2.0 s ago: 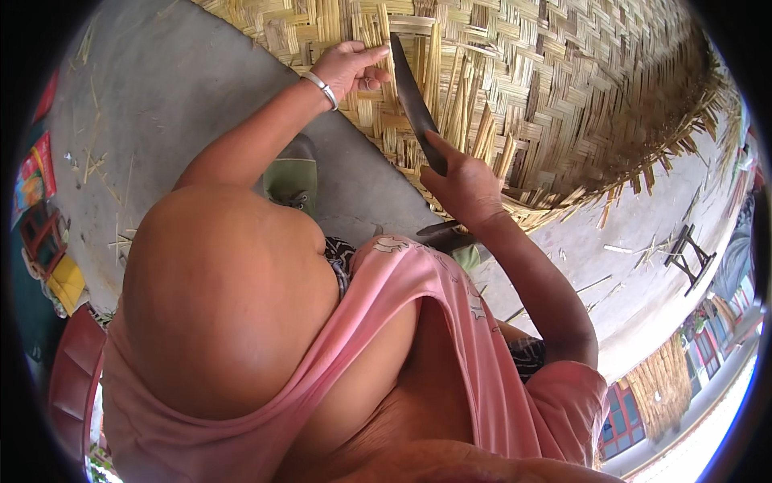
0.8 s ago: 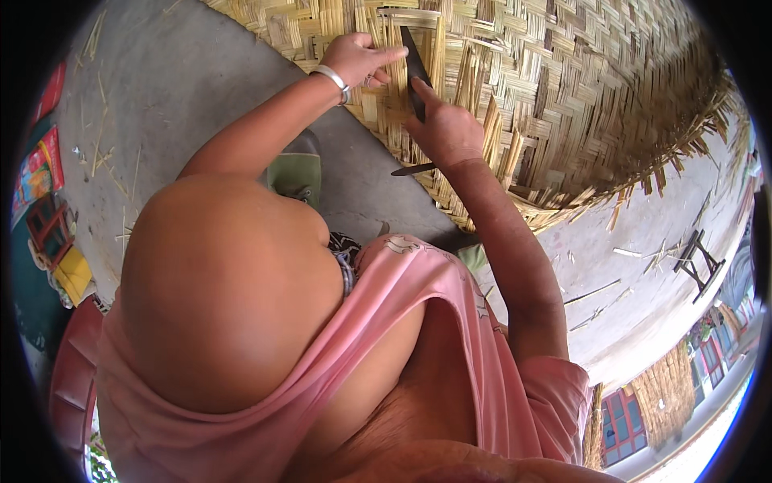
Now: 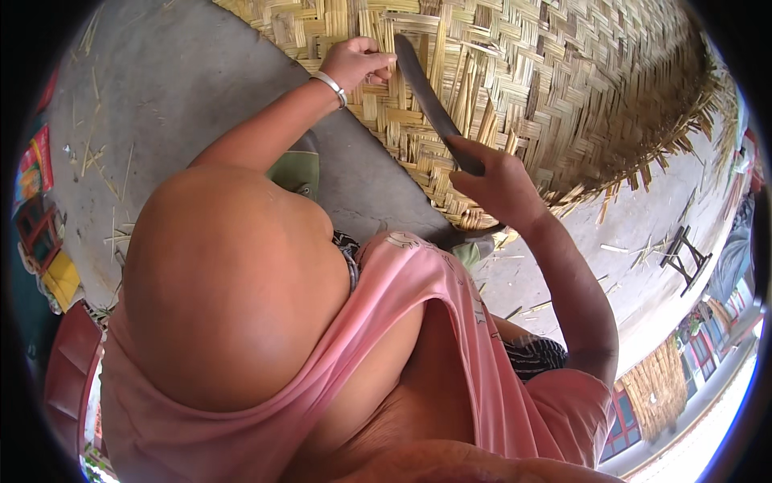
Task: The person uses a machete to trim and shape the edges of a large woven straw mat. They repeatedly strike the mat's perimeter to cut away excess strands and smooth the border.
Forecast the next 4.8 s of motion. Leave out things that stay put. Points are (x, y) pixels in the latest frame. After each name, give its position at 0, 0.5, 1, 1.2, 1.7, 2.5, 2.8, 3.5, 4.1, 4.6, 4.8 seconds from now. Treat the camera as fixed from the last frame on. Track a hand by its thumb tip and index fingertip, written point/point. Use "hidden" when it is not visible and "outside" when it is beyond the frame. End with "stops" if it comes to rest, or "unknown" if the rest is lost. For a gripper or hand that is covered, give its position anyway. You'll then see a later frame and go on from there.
machete: (443, 123) (430, 111) (426, 106) (427, 107) (475, 158) (456, 155) (453, 137) (443, 130) (438, 115) (497, 171) (473, 151)
left hand: (395, 57)/(386, 61) (399, 41)/(386, 45) (395, 37)/(376, 48) (397, 39)/(358, 40) (388, 43)/(358, 44) (426, 69)/(408, 70) (408, 67)/(398, 76) (404, 59)/(398, 66) (418, 69)/(392, 71) (439, 65)/(426, 66) (432, 78)/(424, 84)
right hand: (459, 178)/(454, 141) (437, 157)/(435, 120) (434, 151)/(432, 123) (438, 150)/(433, 124) (498, 215)/(492, 174) (481, 221)/(469, 176) (472, 192)/(465, 158) (446, 177)/(449, 137) (443, 162)/(442, 125) (507, 239)/(508, 195) (493, 216)/(486, 175)

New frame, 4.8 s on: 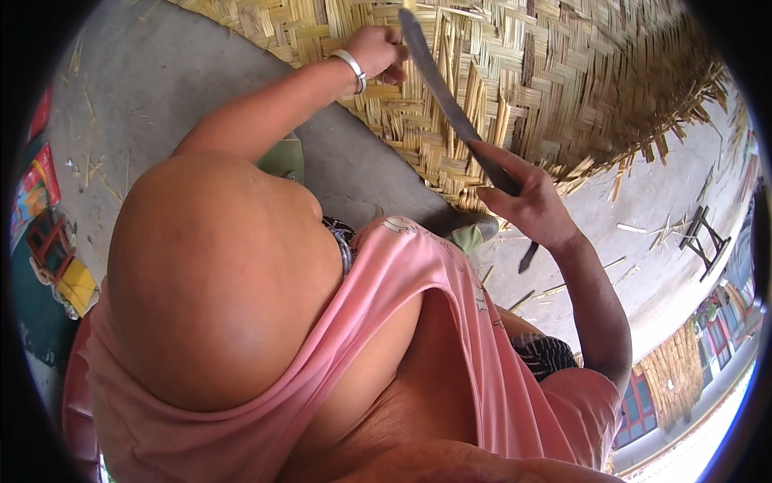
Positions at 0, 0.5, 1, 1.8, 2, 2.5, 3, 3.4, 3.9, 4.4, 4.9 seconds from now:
machete: (460, 123) (443, 113) (429, 91) (433, 86) (451, 112) (521, 145) (467, 145) (463, 133) (457, 141) (446, 100) (452, 130)
left hand: (414, 50)/(406, 57) (397, 46)/(391, 54) (406, 63)/(400, 73) (418, 48)/(389, 54) (408, 65)/(370, 58) (445, 73)/(438, 72) (422, 81)/(411, 85) (418, 81)/(413, 86) (428, 69)/(415, 76) (426, 63)/(415, 73) (415, 70)/(411, 79)
right hand: (486, 194)/(478, 149) (466, 174)/(460, 137) (432, 138)/(434, 100) (435, 130)/(435, 91) (463, 164)/(459, 125) (526, 217)/(530, 165) (483, 207)/(476, 164) (483, 191)/(477, 150) (465, 195)/(465, 153) (446, 142)/(448, 103) (462, 186)/(461, 146)

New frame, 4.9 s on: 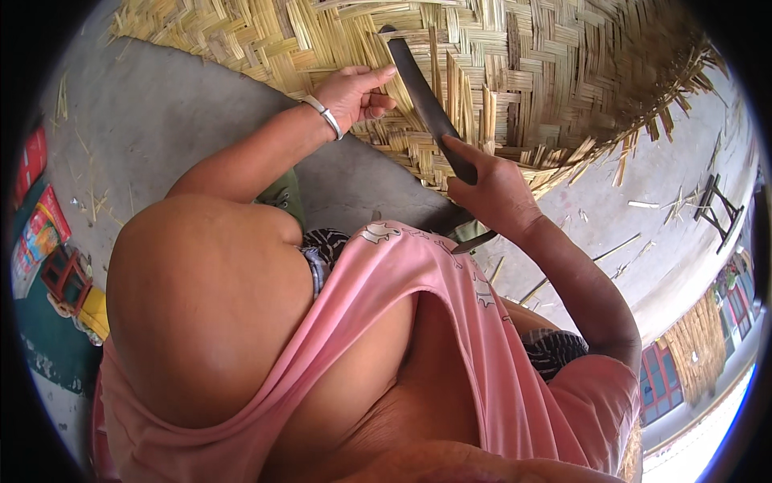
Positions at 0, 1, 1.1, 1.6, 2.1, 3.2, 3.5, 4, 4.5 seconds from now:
machete: (439, 127) (431, 102) (433, 100) (471, 130) (443, 142) outside outside (410, 20) (539, 139)
large woven straw mat: (485, 56) (485, 56) (485, 56) (485, 56) (485, 56) outside outside (401, 68) (443, 81)
left hand: (392, 68)/(390, 78) (411, 84)/(403, 92) (407, 59)/(398, 72) (413, 83)/(373, 83) (358, 148)/(343, 139) outside unknown
right hand: (455, 185)/(451, 141) (439, 146)/(435, 108) (440, 147)/(436, 108) (498, 191)/(485, 149) (507, 158)/(474, 144) outside outside (575, 86)/(608, 43) (532, 182)/(550, 158)

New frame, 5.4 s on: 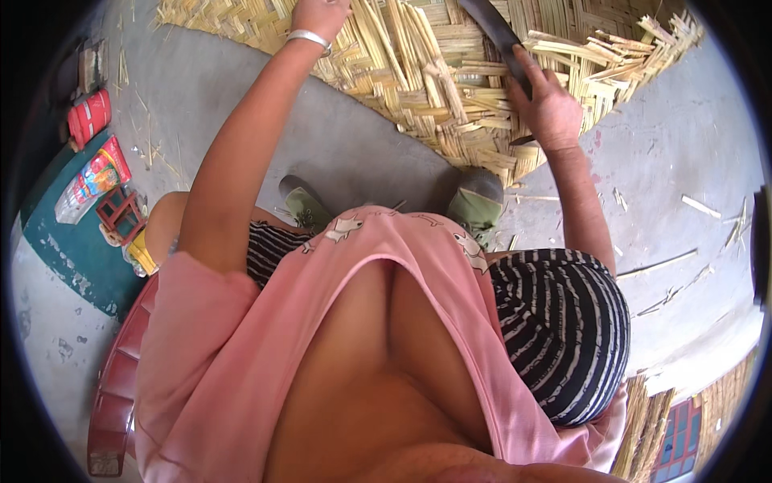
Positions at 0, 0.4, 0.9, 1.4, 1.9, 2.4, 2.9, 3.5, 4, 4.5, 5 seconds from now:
machete: (507, 43) (528, 60) (412, 117) (433, 100) (438, 79) (429, 67) (436, 76) (431, 155) (449, 107) (446, 89) (441, 75)
large woven straw mat: (452, 42) (372, 41) stops
left hand: outside (386, 20)/(400, 17) (397, 54)/(407, 49) (398, 42)/(400, 48) (390, 24)/(395, 30) (399, 33)/(399, 40) (410, 40)/(383, 42) (424, 32)/(423, 34) (414, 40)/(417, 47) (406, 28)/(413, 39) (416, 27)/(408, 41)
right hand: (512, 82)/(519, 53) (514, 120)/(535, 73) (446, 197)/(435, 139) (454, 158)/(454, 119) (455, 126)/(456, 89) (436, 111)/(440, 71) (456, 127)/(452, 91) (485, 228)/(455, 173) (479, 172)/(476, 135) (462, 139)/(463, 101) (452, 125)/(453, 86)

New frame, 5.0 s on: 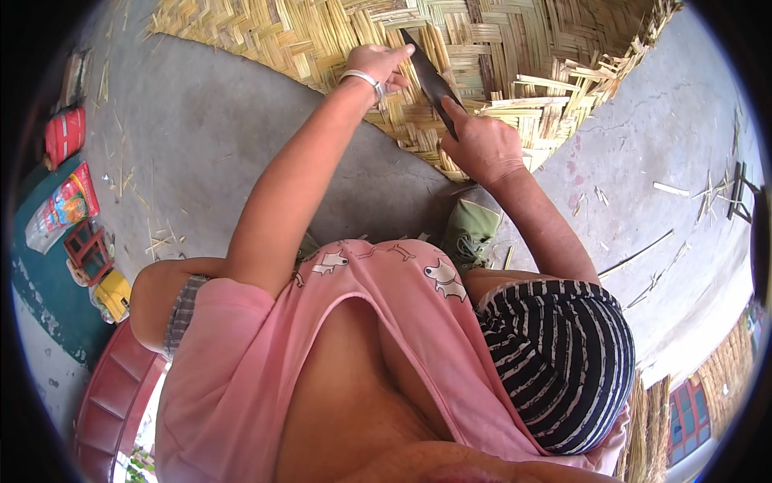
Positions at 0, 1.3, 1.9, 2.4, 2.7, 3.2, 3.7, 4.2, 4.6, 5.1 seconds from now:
machete: (437, 91) (481, 140) (471, 131) (474, 123) (462, 104) (455, 100) (505, 154) (501, 150) (490, 111) (499, 148)
left hand: (410, 47)/(399, 62) (434, 88)/(431, 95) (434, 105)/(429, 103) (426, 87)/(427, 89) (428, 66)/(426, 73) (424, 64)/(422, 72) (431, 87)/(411, 87) (446, 78)/(450, 78) (453, 98)/(445, 102) (457, 83)/(450, 85)
right hand: (449, 137)/(447, 101) (524, 200)/(505, 159) (495, 186)/(491, 149) (501, 169)/(493, 137) (477, 145)/(473, 110) (472, 145)/(465, 104) (544, 220)/(527, 174) (523, 209)/(513, 170) (502, 164)/(499, 124) (527, 211)/(516, 169)

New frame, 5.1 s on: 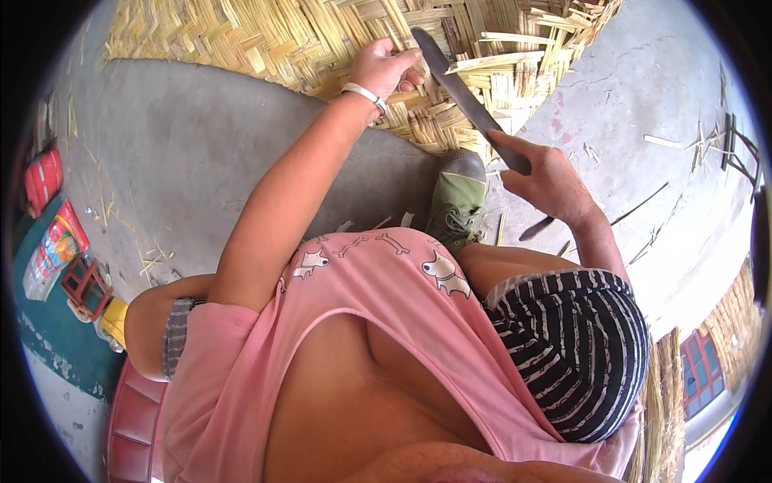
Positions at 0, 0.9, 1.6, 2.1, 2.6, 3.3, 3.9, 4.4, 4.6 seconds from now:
machete: (475, 114) (445, 85) (447, 77) (479, 98) (491, 119) (458, 97) (512, 131) (453, 110) (435, 150)
large woven straw mat: (401, 22) (401, 22) (401, 22) (401, 22) (401, 22) (401, 22) (401, 22) (399, 43) (407, 6)
left hand: (422, 51)/(415, 54) (418, 51)/(410, 64) (418, 37)/(411, 48) (427, 66)/(390, 62) (413, 57)/(403, 62) (402, 54)/(402, 62) (408, 59)/(394, 64) (319, 63)/(319, 74) (334, 66)/(332, 75)
right hand: (513, 177)/(497, 134) (462, 134)/(454, 92) (469, 120)/(455, 80) (509, 152)/(492, 110) (529, 185)/(512, 142) (489, 149)/(475, 111) (552, 191)/(535, 151) (489, 154)/(472, 123) (492, 189)/(471, 155)

